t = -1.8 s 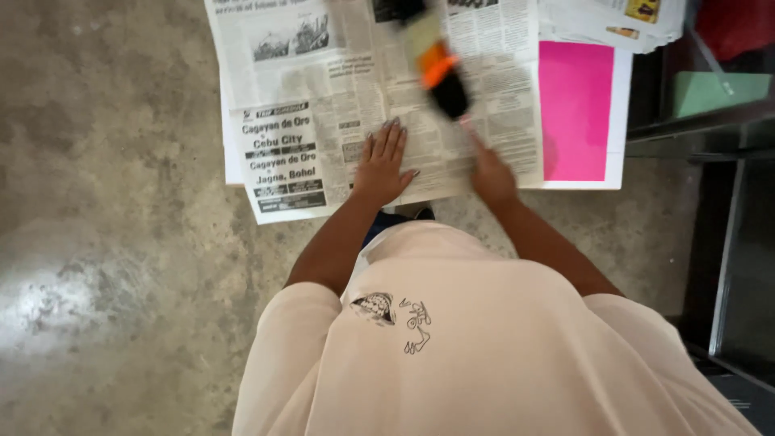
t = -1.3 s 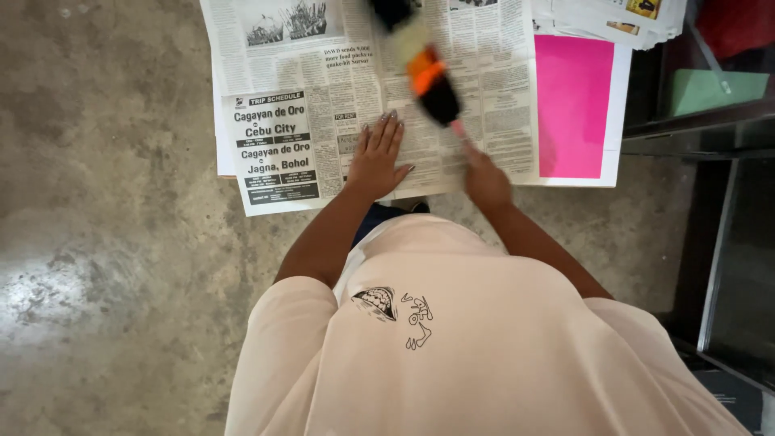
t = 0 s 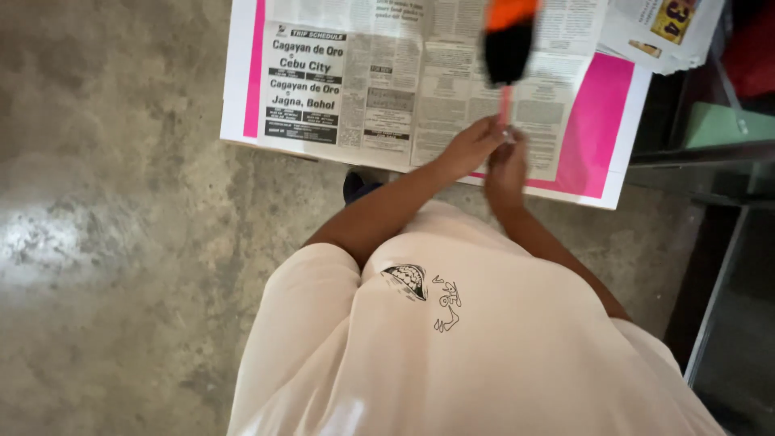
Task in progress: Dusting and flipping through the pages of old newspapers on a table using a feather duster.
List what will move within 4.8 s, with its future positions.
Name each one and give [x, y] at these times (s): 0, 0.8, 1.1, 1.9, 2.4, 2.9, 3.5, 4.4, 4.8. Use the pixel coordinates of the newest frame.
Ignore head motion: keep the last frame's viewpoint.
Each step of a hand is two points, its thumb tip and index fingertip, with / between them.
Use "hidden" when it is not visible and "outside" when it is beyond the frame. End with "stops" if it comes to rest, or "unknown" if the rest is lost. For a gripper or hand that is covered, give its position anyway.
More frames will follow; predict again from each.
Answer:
multicolored feather duster: [510, 22] [246, 113] [315, 140] [302, 25] [271, 24] outside outside stops
Gold Star Daily newspaper with Radyo Natin ad: [424, 67] [426, 85] [421, 64] [418, 40] [425, 46] [435, 51] [431, 51] [449, 64] [459, 68]
left hand: [511, 133]/[507, 116] [265, 188]/[259, 184] [295, 199]/[290, 191] [284, 101]/[285, 93] [257, 99]/[249, 97] [260, 91]/[232, 82] [414, 173]/[435, 142] [482, 96]/[479, 89] [437, 58]/[439, 51]
right hand: [518, 141]/[512, 129] [390, 163]/[376, 131] [389, 165]/[379, 135] [399, 171]/[392, 150] [402, 176]/[395, 154] [551, 153]/[594, 143] [560, 149]/[576, 149] [601, 104]/[608, 92] [472, 118]/[481, 94]

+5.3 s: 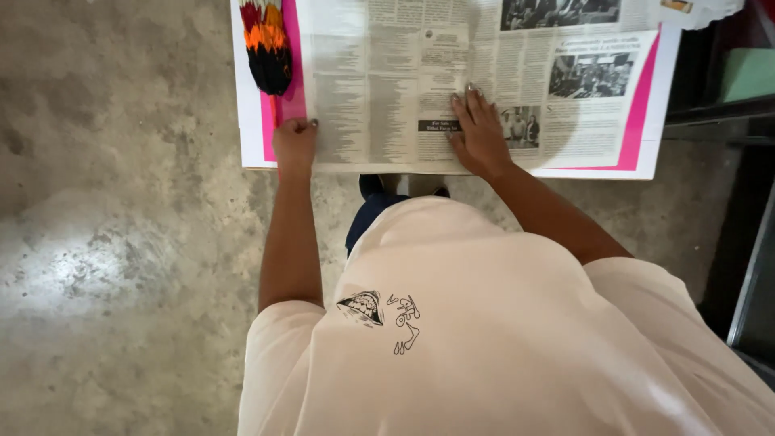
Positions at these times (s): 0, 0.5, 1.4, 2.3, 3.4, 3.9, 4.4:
multicolored feather duster: [266, 40] [271, 49] [316, 119] [403, 34] outside outside [521, 111]
Gold Star Daily newspaper with Radyo Natin ad: [466, 70] [476, 78] [474, 76] [468, 44] [432, 30] [419, 38] [395, 34]
left hand: [318, 124]/[313, 128] [289, 131]/[263, 133] [310, 202]/[303, 193] [365, 130]/[357, 112] [214, 100]/[205, 90] [411, 106]/[409, 89] [422, 132]/[423, 96]
right hand: [451, 135]/[453, 97] [455, 135]/[458, 97] [461, 134]/[462, 102] [459, 141]/[455, 113] [428, 149]/[429, 119] [402, 115]/[399, 98] [539, 203]/[541, 186]

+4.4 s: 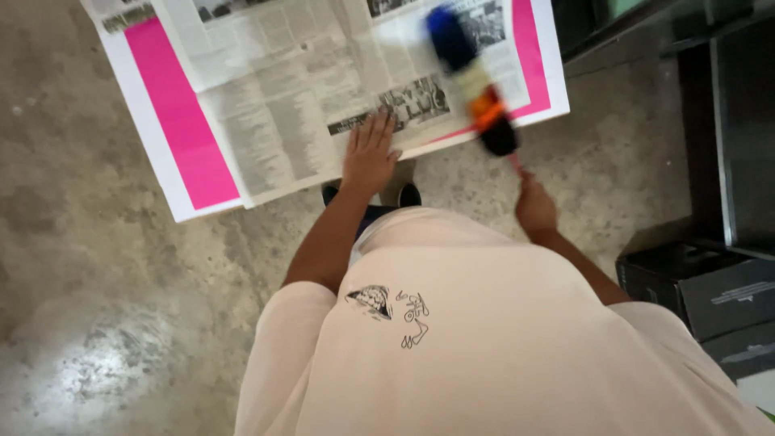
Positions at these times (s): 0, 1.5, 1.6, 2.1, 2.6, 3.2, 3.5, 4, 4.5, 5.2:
multicolored feather duster: [487, 111] [408, 21] [412, 13] [407, 21] outside outside outside outside hidden hidden
Gold Star Daily newspaper with Radyo Natin ad: [351, 70] [315, 102] [315, 104] [299, 97] [305, 75] [292, 83] [300, 83] [316, 79] [357, 75] [378, 86]
left hand: [399, 152]/[391, 119] [381, 200]/[373, 164] [386, 198]/[373, 164] [376, 188]/[367, 163] [374, 162]/[375, 158] [364, 171]/[359, 175] [367, 174]/[363, 171] [349, 159]/[349, 164] [328, 152]/[329, 146] [383, 183]/[390, 183]
right hand: [525, 190]/[522, 174] [473, 107]/[464, 81] [473, 105]/[466, 81] [483, 96]/[471, 67] [551, 58]/[552, 20] [445, 5]/[435, 20] outside/[451, 14] [475, 16]/[475, 5] [529, 15]/[527, 17] outside

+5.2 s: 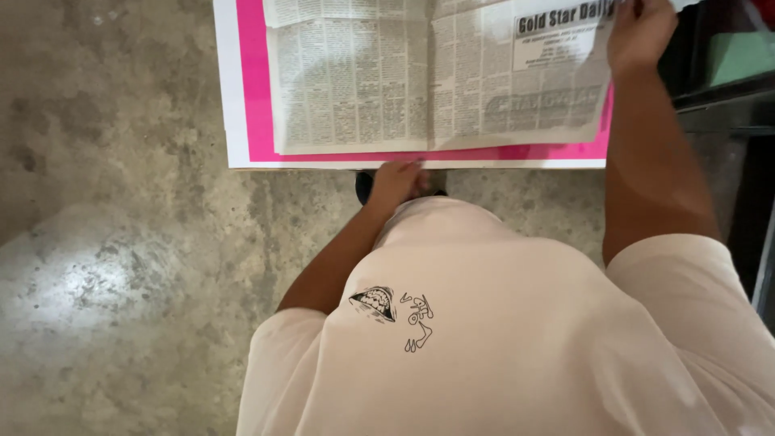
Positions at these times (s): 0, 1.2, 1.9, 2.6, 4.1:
multicolored feather duster: hidden [693, 41] [648, 94] [674, 79] outside
Gold Star Daily newspaper with Radyo Natin ad: [434, 67] [430, 73] [433, 82] [456, 83] [458, 57]
left hand: [417, 165]/[424, 166] [446, 159]/[447, 123] [449, 157]/[449, 122] [453, 170]/[472, 156] [460, 162]/[473, 129]
right hand: [630, 3]/outside [639, 75]/[644, 63] [612, 198]/[615, 176] [614, 187]/[608, 158] [610, 121]/[618, 81]

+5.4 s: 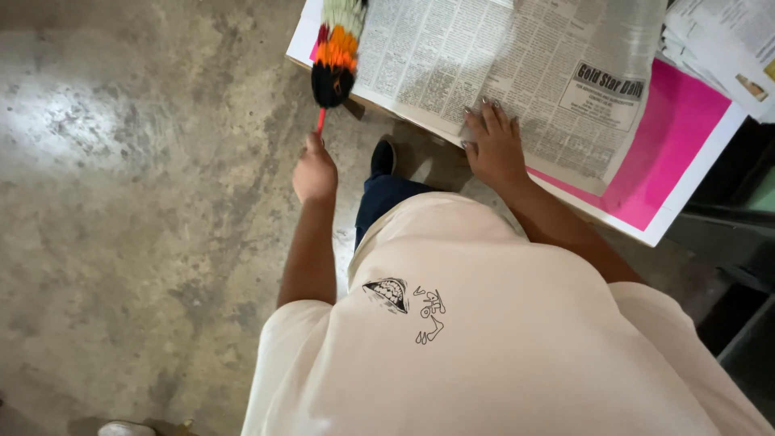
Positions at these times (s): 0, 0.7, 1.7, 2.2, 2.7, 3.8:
multicolored feather duster: [338, 55] outside outside outside outside outside
Gold Star Daily newspaper with Radyo Natin ad: [506, 70] [506, 42] [519, 52] [526, 47] [576, 53] [508, 59]
left hand: [323, 148]/[316, 139] [314, 107]/[309, 97] [306, 49]/[303, 44] [342, 59]/[340, 39] [416, 108]/[410, 65] [354, 78]/[323, 42]
right hand: [467, 146]/[466, 112] [472, 149]/[472, 117] [645, 162]/[721, 152] [690, 119]/[686, 120] outside [547, 88]/[561, 54]

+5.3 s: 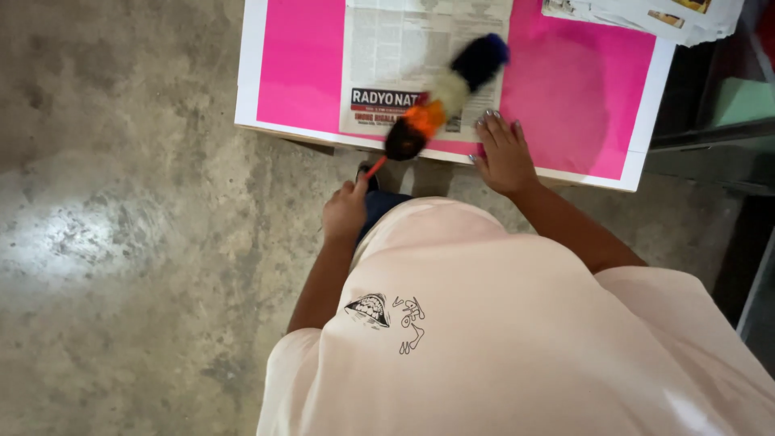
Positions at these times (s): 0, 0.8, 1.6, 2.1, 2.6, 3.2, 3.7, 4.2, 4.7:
multicolored feather duster: [424, 117] [429, 47] [279, 1] [279, 1] [279, 1] [279, 1] [279, 1] [279, 1] outside
Gold Star Daily newspaper with Radyo Natin ad: [424, 58] [417, 70] [407, 66] [378, 77] [372, 86] [428, 60] outside outside outside
left hand: [358, 195]/[363, 173] [355, 121]/[365, 101] [308, 139]/[318, 105] [315, 134]/[321, 121] [389, 164]/[384, 105] [343, 114]/[346, 81] [359, 88]/[360, 68] [361, 80]/[361, 68] [307, 58]/[279, 52]
right hand: [472, 157]/[477, 122] [463, 179]/[469, 154] [453, 189]/[453, 167] [491, 135]/[513, 122] [445, 152]/[459, 122] [449, 133]/[484, 90] [591, 62]/[594, 47] outside [530, 24]/outside

